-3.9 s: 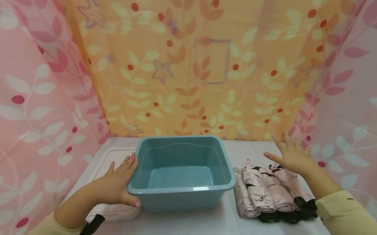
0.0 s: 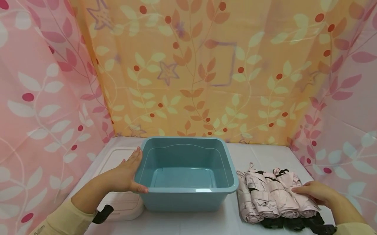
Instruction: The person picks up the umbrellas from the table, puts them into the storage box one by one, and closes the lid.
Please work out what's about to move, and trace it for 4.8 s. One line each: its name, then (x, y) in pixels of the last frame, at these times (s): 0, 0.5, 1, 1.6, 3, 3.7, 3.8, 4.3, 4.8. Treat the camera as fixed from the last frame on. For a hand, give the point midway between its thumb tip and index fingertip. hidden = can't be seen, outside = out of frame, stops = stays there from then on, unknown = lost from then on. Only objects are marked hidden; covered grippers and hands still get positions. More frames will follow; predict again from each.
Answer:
pink folded umbrella with black lining: hidden hidden hidden (289, 171) (233, 135) (190, 136) (185, 137) (170, 149) (163, 154)

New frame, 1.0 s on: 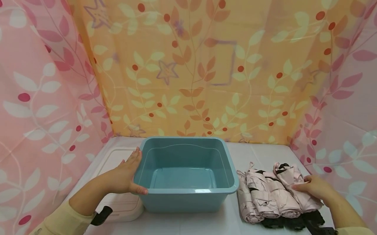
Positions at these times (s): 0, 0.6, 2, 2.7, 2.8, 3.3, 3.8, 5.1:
pink folded umbrella with black lining: hidden (290, 171) (233, 135) (190, 136) (185, 138) (169, 150) (163, 155) (162, 162)

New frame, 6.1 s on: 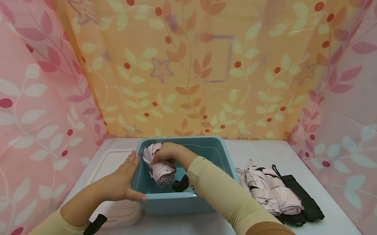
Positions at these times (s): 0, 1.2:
pink folded umbrella with black lining: (159, 164) (157, 180)
right hand: (153, 161) (154, 147)

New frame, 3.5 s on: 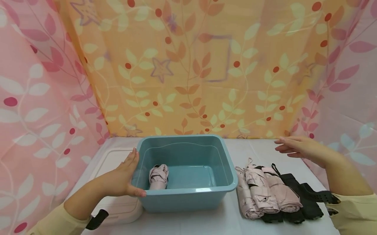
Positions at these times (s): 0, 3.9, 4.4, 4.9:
black folded umbrella: (300, 195) hidden (307, 170) (296, 157)

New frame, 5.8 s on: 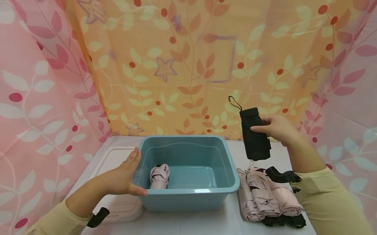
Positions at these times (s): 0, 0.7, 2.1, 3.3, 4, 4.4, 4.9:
black folded umbrella: (255, 134) (206, 134) (183, 160) (181, 179) stops
right hand: (253, 127) (203, 128) (180, 155) (180, 156) (178, 146) (185, 139) (205, 133)

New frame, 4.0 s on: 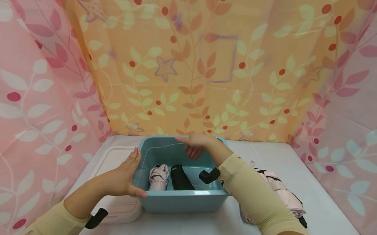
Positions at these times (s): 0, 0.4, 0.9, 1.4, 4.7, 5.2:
pink folded umbrella with pink handle: (286, 195) (286, 195) (286, 195) (286, 195) (287, 181) (283, 166)
right hand: (179, 147) (185, 139) (206, 134) (247, 140) (284, 177) (279, 160)

